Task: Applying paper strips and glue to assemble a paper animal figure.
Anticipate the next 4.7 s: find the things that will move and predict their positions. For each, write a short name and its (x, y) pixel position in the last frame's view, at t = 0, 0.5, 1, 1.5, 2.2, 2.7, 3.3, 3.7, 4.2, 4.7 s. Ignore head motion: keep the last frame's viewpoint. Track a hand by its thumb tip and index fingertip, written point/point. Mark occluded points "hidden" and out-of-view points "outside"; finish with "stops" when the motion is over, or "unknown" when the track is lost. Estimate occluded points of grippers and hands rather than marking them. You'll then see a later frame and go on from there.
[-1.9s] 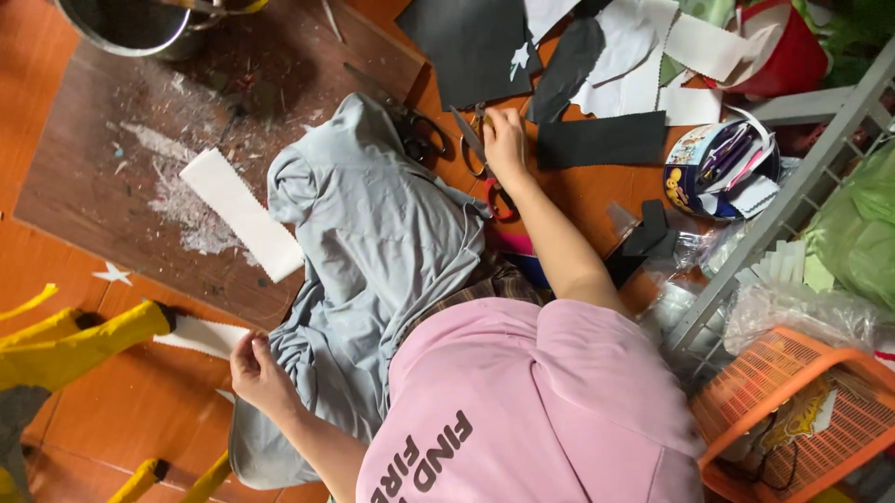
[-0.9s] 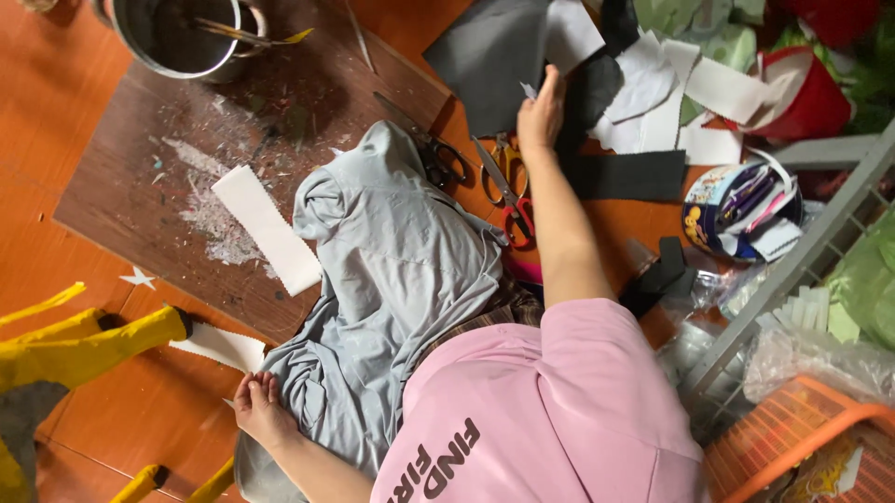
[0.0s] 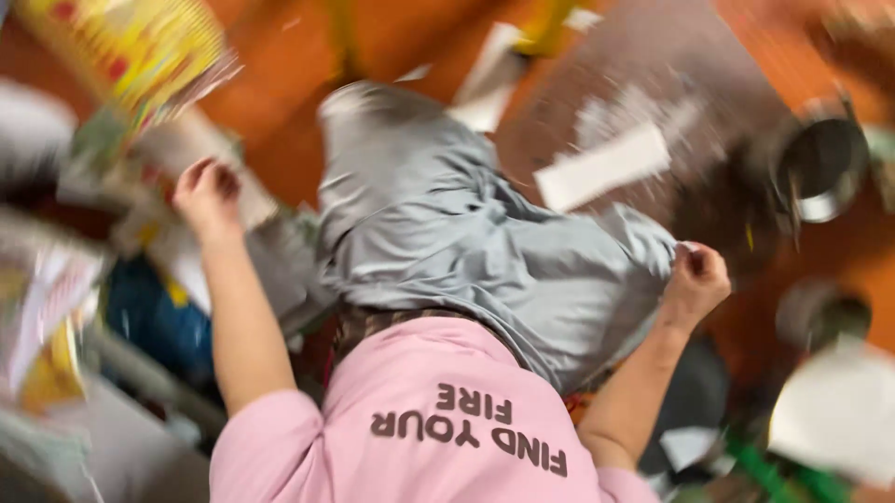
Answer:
folded pale grey paper sheet: hidden (224, 299) (224, 299) (224, 299) (224, 299) (224, 299) (194, 265) (82, 273) (391, 200) (467, 131)
white handwritten notebook: hidden (276, 256) (276, 256) (284, 246) (278, 250) (278, 250) (242, 235) (324, 201) stops
stack of zigzag-edged paper strips: (210, 165) (210, 165) (210, 165) (210, 165) (210, 165) (210, 165) (224, 147) (249, 112) stops
left hand: (215, 163)/(208, 158) (240, 207)/(234, 204) (262, 186)/(260, 189) (233, 221)/(236, 235) (353, 222)/(335, 214) (347, 214)/(337, 207) (271, 218)/(237, 188) (275, 188)/(261, 166) (454, 277)/(466, 264) (224, 156)/(226, 146)
right hand: (679, 246)/(682, 247) (560, 208)/(559, 201) (558, 185)/(553, 187) (570, 183)/(577, 185) (579, 172)/(579, 154) (572, 175)/(570, 157) (570, 168)/(568, 150) (560, 161)/(557, 151) (516, 202)/(508, 184) (525, 197)/(527, 172)

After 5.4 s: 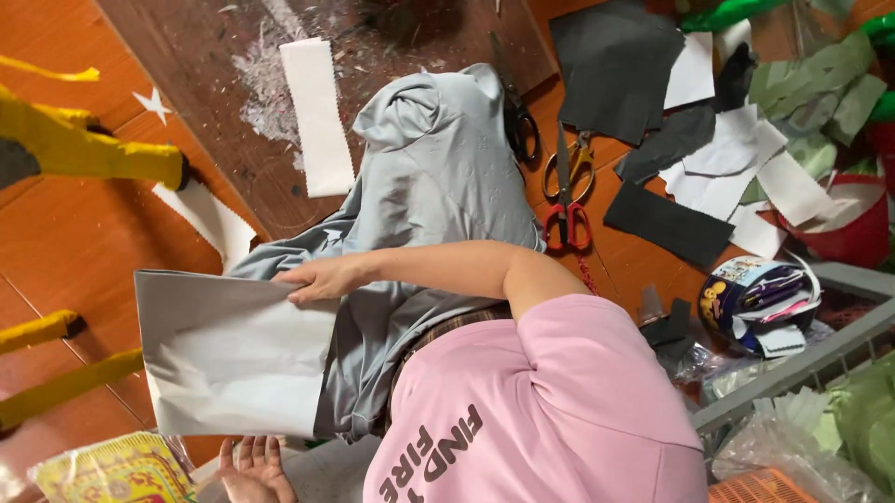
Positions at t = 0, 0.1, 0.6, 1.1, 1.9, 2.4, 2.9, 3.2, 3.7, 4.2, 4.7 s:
red-handled scissors: (565, 200) (565, 200) (565, 200) (570, 225) (585, 219) (521, 297) (492, 279) (494, 285) (469, 284) (439, 276) (427, 243)
folded pale grey paper sheet: (238, 354) (233, 363) (210, 332) (428, 174) (429, 151) (424, 154) (413, 167) (411, 169) (393, 164) (416, 185) (429, 203)
left hand: (208, 475)/(230, 441) (227, 453)/(222, 439) (257, 418)/(209, 405) (416, 237)/(397, 206) (434, 243)/(423, 221) (441, 238)/(426, 218) (448, 252)/(429, 232) (450, 252)/(430, 232) (400, 203)/(347, 169) (405, 217)/(355, 175) (408, 233)/(367, 186)
right hand: (287, 303)/(267, 297) (283, 303)/(262, 300) (317, 277)/(292, 246) (573, 212)/(582, 184) (571, 255)/(588, 217) (520, 313)/(510, 304) (490, 287)/(488, 292) (488, 291)/(491, 299) (480, 276)/(469, 300) (435, 269)/(443, 291) (432, 237)/(427, 263)

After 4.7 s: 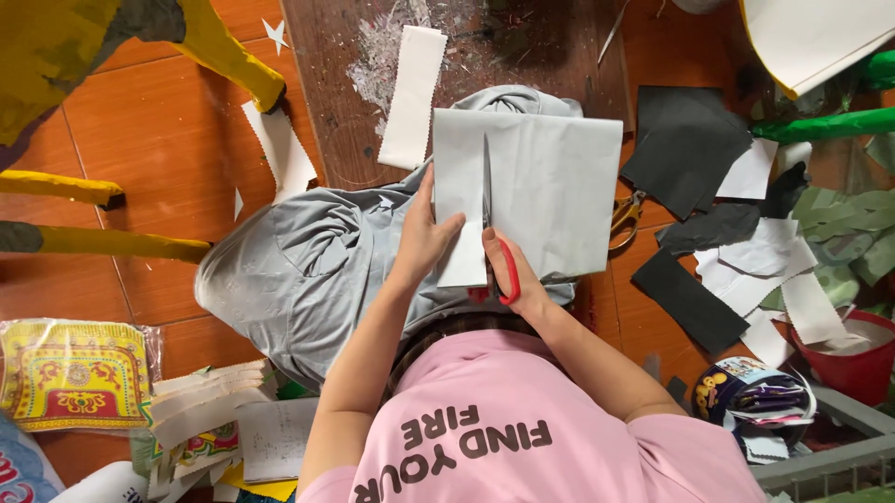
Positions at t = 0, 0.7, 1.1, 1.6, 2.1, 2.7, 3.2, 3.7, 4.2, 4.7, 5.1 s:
red-handled scissors: (491, 233) (488, 211) (637, 177) (712, 267) (583, 222) (487, 238) (478, 240) (475, 225) (430, 143) (405, 143) (424, 270)
folded pale grey paper sheet: (529, 196) (534, 208) (551, 200) (632, 234) (698, 271) stops
long grey and green paper strip: hidden hidden (425, 185) (442, 182) (436, 192) (381, 196) (394, 236) (383, 235) (395, 208) (375, 206) (182, 239)
left hand: (461, 217)/(435, 159) (466, 223)/(439, 172) (437, 213)/(415, 173) (449, 212)/(422, 162) (432, 234)/(416, 170) (386, 242)/(359, 182) (366, 274)/(372, 207) (361, 269)/(363, 210) (392, 246)/(372, 194) (389, 250)/(415, 225) (210, 251)/(229, 203)
right hand: (491, 229)/(471, 252) (484, 211)/(479, 233) (613, 193)/(627, 174) (677, 282)/(694, 264) (577, 247)/(566, 218) (518, 264)/(472, 250) (526, 242)/(458, 261) (500, 236)/(477, 248) (405, 191)/(411, 157) (382, 184)/(390, 153) (425, 301)/(414, 274)

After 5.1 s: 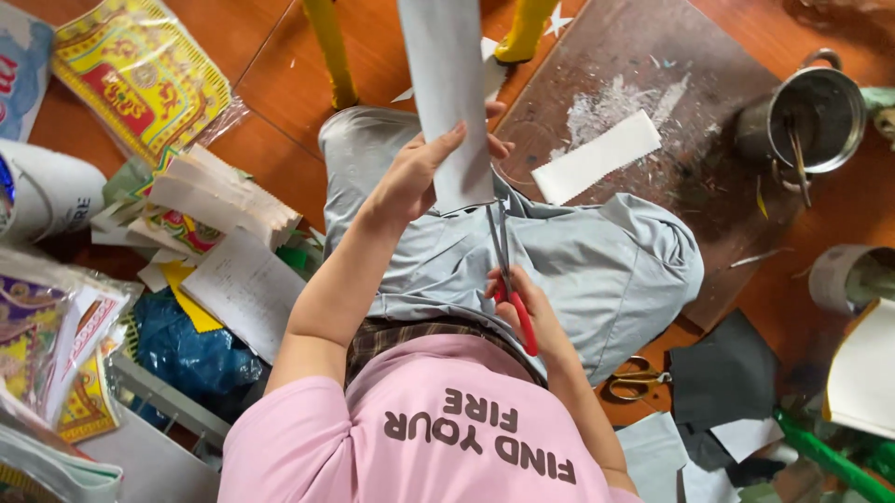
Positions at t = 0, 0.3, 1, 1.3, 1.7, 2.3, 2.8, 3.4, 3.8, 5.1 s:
red-handled scissors: (508, 284) (497, 265) (482, 267) (471, 287) (419, 227) (385, 222) (379, 219) (377, 183) stops
long grey and green paper strip: (447, 91) (469, 93) (422, 104) (344, 101) (286, 97) (256, 116) (246, 106) (290, 133) (297, 146) (293, 155)
left hand: (460, 122)/(496, 109) (472, 142)/(505, 137) (403, 81)/(452, 96) (308, 62)/(360, 71) (258, 79)/(309, 83) (229, 92)/(272, 92) (218, 82)/(265, 79) (283, 118)/(276, 100) (290, 128)/(280, 106) (297, 157)/(290, 134)
right hand: (490, 304)/(491, 277) (477, 289)/(481, 260) (466, 285)/(470, 272) (487, 323)/(461, 299) (422, 259)/(406, 236) (378, 249)/(382, 235) (384, 246)/(372, 228) (372, 210)/(365, 193) (359, 204)/(363, 197) (363, 207)/(364, 198)

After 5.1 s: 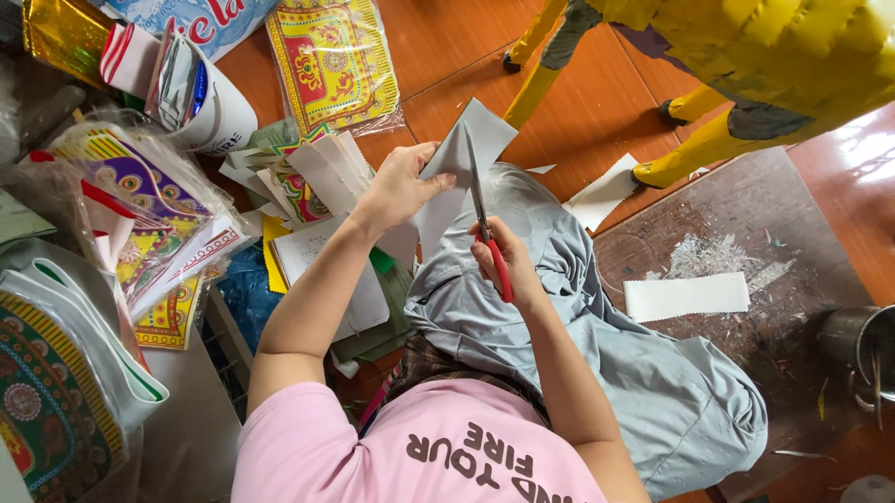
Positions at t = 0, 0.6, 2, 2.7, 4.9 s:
red-handled scissors: (485, 232) (485, 223) (465, 199) (469, 204) outside
long grey and green paper strip: (450, 176) (454, 192) (402, 171) (368, 175) (663, 457)
left hand: (454, 179)/(457, 160) (462, 192)/(471, 175) (396, 119)/(393, 111) (353, 113)/(351, 110) unknown
right hand: (470, 243)/(471, 236) (470, 235)/(470, 225) (437, 217)/(453, 196) (447, 219)/(464, 199) outside

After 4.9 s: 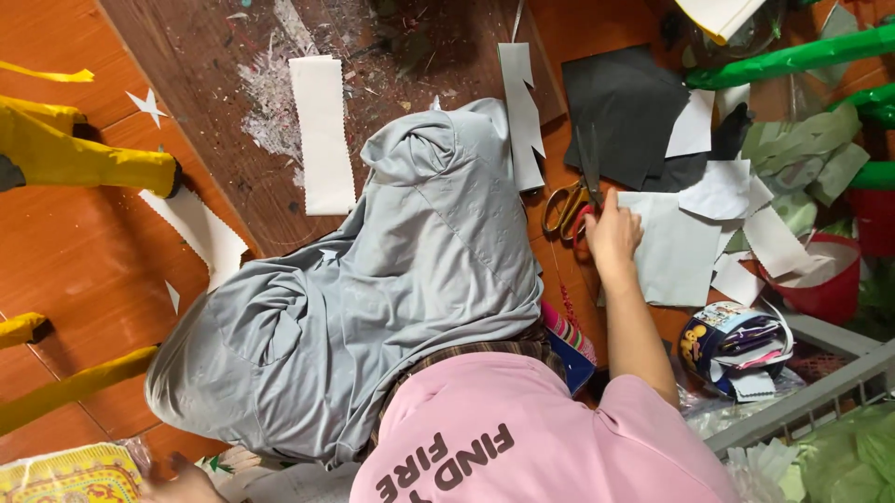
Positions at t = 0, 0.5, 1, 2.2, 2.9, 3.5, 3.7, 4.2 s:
red-handled scissors: (592, 200) (613, 208) (613, 208) (613, 208) (613, 208) (613, 208) hidden hidden
long grey and green paper strip: (520, 116) (538, 94) (536, 125) (561, 148) stops
green paper cutout with grey back: hidden hidden hidden (545, 73) (323, 202) (306, 203) (251, 228) (215, 239)
green paper cutout with grey back: hidden hidden hidden (545, 73) (328, 203) (399, 159) (554, 48) hidden
right hand: (588, 209)/(613, 184) (524, 105)/(537, 99) (550, 103)/(559, 93) (526, 113)/(536, 111) (357, 231)/(382, 227) (411, 173)/(405, 166) (544, 84)/(546, 60) outside

